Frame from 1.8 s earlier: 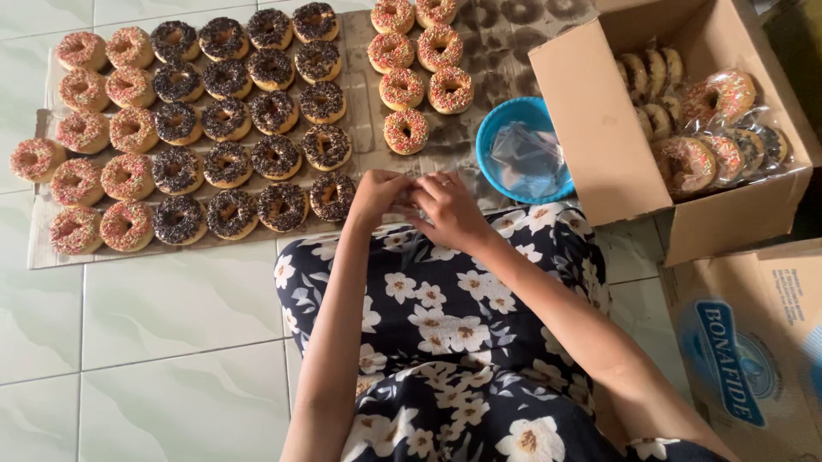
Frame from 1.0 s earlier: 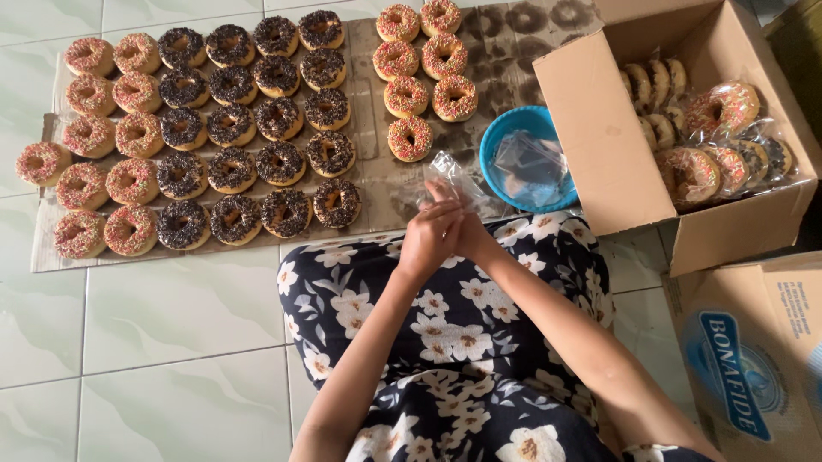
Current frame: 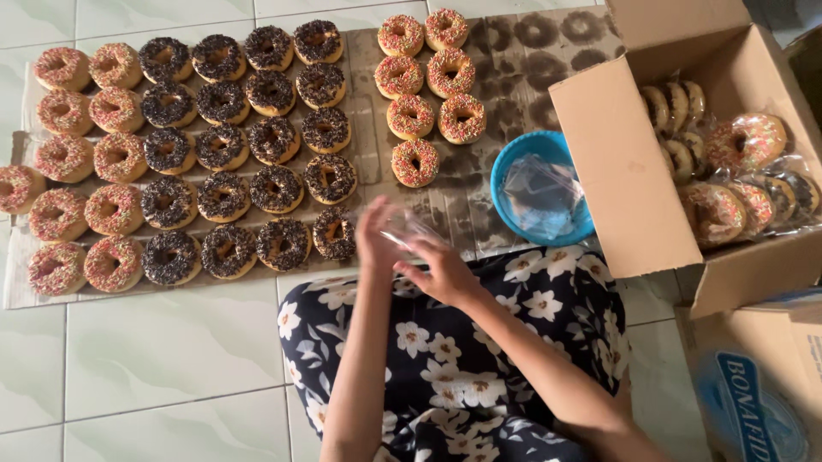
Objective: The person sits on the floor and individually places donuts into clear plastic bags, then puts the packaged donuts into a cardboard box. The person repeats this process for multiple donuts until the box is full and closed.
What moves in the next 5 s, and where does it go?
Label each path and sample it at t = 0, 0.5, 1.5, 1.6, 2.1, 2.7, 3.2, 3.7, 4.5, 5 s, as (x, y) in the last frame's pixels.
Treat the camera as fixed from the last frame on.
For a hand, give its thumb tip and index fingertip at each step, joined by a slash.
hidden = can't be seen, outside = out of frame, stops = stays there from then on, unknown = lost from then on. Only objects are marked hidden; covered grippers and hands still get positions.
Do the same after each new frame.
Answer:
pink donut with rainbow sprinkles: (415, 163) (414, 163) (455, 223) (452, 229) (452, 226) (427, 218) (414, 231) (415, 228) (411, 239) (459, 256)
clear plastic bag: (411, 234) (357, 201) (409, 217) (412, 221) (448, 233) (435, 228) (415, 245) (417, 238) (412, 238) (457, 237)
left hand: (373, 208)/(385, 199) (314, 202)/(337, 196) (368, 209)/(359, 191) (377, 214)/(364, 186) (435, 229)/(443, 213) (422, 238)/(415, 207) (373, 219)/(412, 207) (372, 216)/(404, 204) (373, 224)/(416, 209) (418, 226)/(429, 229)
right hand: (399, 269)/(404, 247) (399, 187)/(437, 156) (452, 243)/(506, 196) (448, 247)/(501, 198) (442, 252)/(509, 209) (469, 227)/(463, 228) (432, 268)/(428, 268) (417, 299)/(423, 294) (441, 254)/(444, 245) (481, 215)/(490, 220)

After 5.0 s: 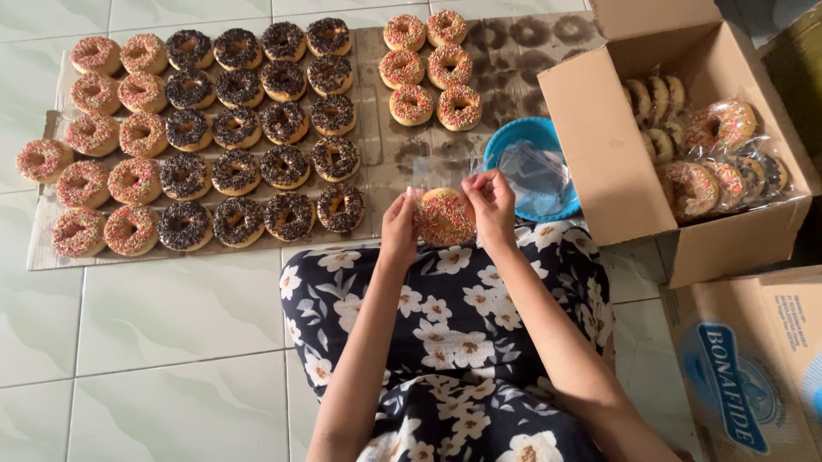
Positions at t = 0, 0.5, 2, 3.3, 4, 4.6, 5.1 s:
pink donut with rainbow sprinkles: (444, 217) (433, 213) (438, 221) (695, 105) (694, 119) (693, 129) (693, 129)
clear plastic bag: (444, 203) (433, 197) (444, 215) (697, 109) (695, 119) (693, 127) (693, 127)
clear plastic bag: hidden hidden hidden hidden hidden (519, 173) (451, 188)
left hand: (409, 195)/(420, 198) (396, 177)/(400, 183) (416, 195)/(425, 188) (430, 191)/(442, 197) (508, 185)/(509, 185) (506, 182)/(506, 183) (469, 227)/(452, 195)
right hand: (465, 180)/(474, 185) (466, 193)/(465, 188) (488, 171)/(487, 190) (691, 106)/(706, 110) (688, 80)/(693, 97) (527, 190)/(530, 198) (467, 192)/(470, 194)

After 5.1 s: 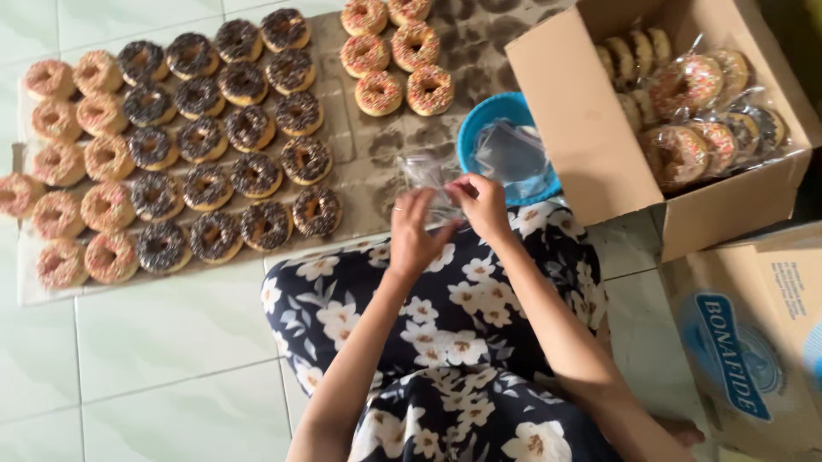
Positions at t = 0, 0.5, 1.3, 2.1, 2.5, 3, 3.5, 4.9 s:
pink donut with rainbow sprinkles: (379, 92) (379, 92) (379, 92) (379, 92) (379, 92) (379, 92) (378, 103) (392, 194)
clear plastic bag: (430, 186) (411, 208) (432, 223) (418, 221) (402, 221) (302, 203) (327, 219) (392, 193)
left hand: (453, 224)/(432, 194) (386, 201)/(388, 200) (414, 213)/(419, 212) (395, 212)/(366, 194) (385, 192)/(392, 180) (266, 188)/(275, 185) (289, 205)/(302, 203) (368, 193)/(376, 174)
right hand: (448, 187)/(451, 189) (431, 207)/(438, 191) (412, 250)/(423, 246) (396, 229)/(388, 190) (365, 251)/(371, 193) (389, 148)/(415, 120) (368, 120)/(408, 97) (398, 228)/(439, 170)

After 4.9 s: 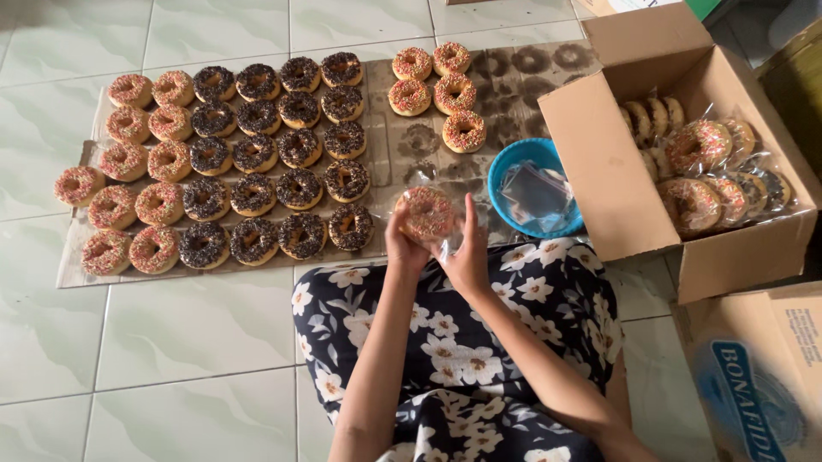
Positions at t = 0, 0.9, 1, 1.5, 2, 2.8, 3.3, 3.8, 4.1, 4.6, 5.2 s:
pink donut with rainbow sprinkles: (426, 213) (442, 200) (427, 205) (416, 211) (390, 215) (413, 229) (452, 245) (456, 244) (466, 244) (443, 234) (456, 221)
clear plastic bag: (425, 213) (447, 206) (427, 204) (414, 218) (389, 223) (412, 232) (451, 231) (455, 233) (464, 229) (443, 219) (454, 218)
left hand: (403, 212)/(411, 197) (421, 219)/(434, 218) (405, 211)/(429, 208) (373, 201)/(417, 194) (353, 205)/(386, 201) (387, 217)/(420, 219) (421, 220)/(432, 221) (418, 214)/(434, 216) (437, 219)/(446, 218) (407, 206)/(405, 209) (413, 203)/(413, 206)
right hand: (428, 245)/(472, 196) (463, 224)/(461, 225) (444, 236)/(446, 236) (419, 265)/(421, 258) (444, 297)/(448, 302) (433, 227)/(437, 225) (471, 213)/(467, 217) (487, 214)/(478, 210) (486, 211)/(479, 206) (482, 221)/(479, 214) (490, 199)/(489, 204)

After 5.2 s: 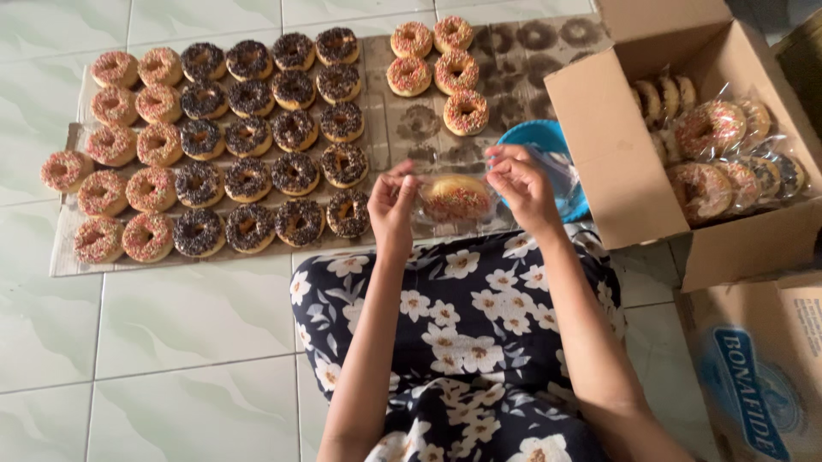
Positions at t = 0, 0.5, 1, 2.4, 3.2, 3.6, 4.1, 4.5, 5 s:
pink donut with rainbow sprinkles: (456, 200) (467, 213) (462, 182) (683, 130) stops
clear plastic bag: (453, 198) (467, 209) (464, 176) (683, 127) stops
clear plastic bag: hidden hidden hidden hidden (508, 175) (513, 168) (455, 209) (446, 227) (424, 239)
left hand: (411, 180)/(411, 183) (457, 201)/(465, 190) (437, 181)/(439, 168) (518, 194)/(522, 179) (513, 197)/(510, 198) (488, 176)/(491, 176) (452, 218)/(442, 205) (436, 207)/(436, 203) (435, 212)/(438, 211)
right hand: (492, 176)/(491, 181) (491, 176)/(487, 178) (494, 199)/(466, 207) (577, 152)/(580, 152) (520, 184)/(521, 191) (534, 183)/(529, 195) (466, 195)/(464, 194) (456, 214)/(453, 209) (413, 258)/(435, 226)

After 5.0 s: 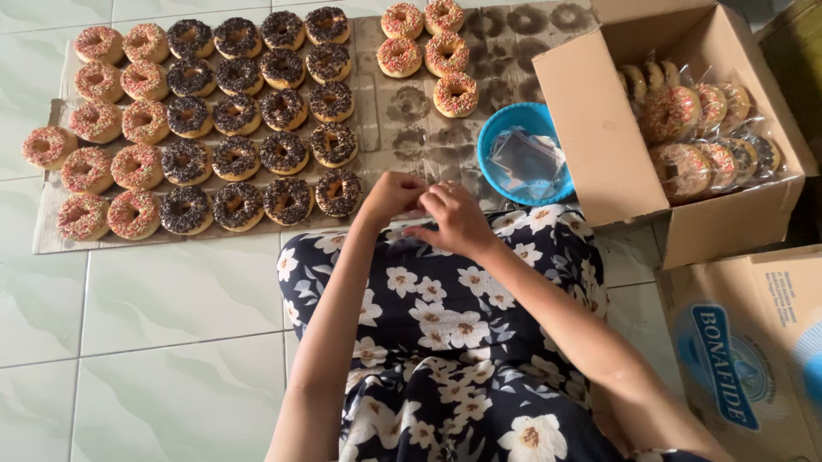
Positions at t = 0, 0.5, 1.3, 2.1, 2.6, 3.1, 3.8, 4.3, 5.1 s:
pink donut with rainbow sprinkles: (456, 94) (456, 94) (456, 94) (448, 97) (421, 139) (417, 171) (422, 172) (423, 178) (390, 177)
clear plastic bag: (414, 218) (438, 182) (417, 199) (374, 198) (359, 164) (375, 174) (406, 172) (420, 188) (405, 186)
left hand: (425, 192)/(428, 191) (464, 216)/(467, 214) (395, 169)/(406, 158) (337, 168)/(357, 169) (306, 171)/(340, 168) (332, 162)/(345, 156) (383, 172)/(363, 151) (404, 179)/(417, 173) (395, 185)/(385, 167)
right hand: (402, 235)/(424, 205) (417, 228)/(414, 189) (384, 238)/(388, 188) (431, 119)/(476, 96) (444, 146)/(465, 140) (425, 191)/(470, 145) (422, 197)/(474, 144) (419, 206)/(473, 154) (460, 185)/(443, 195)

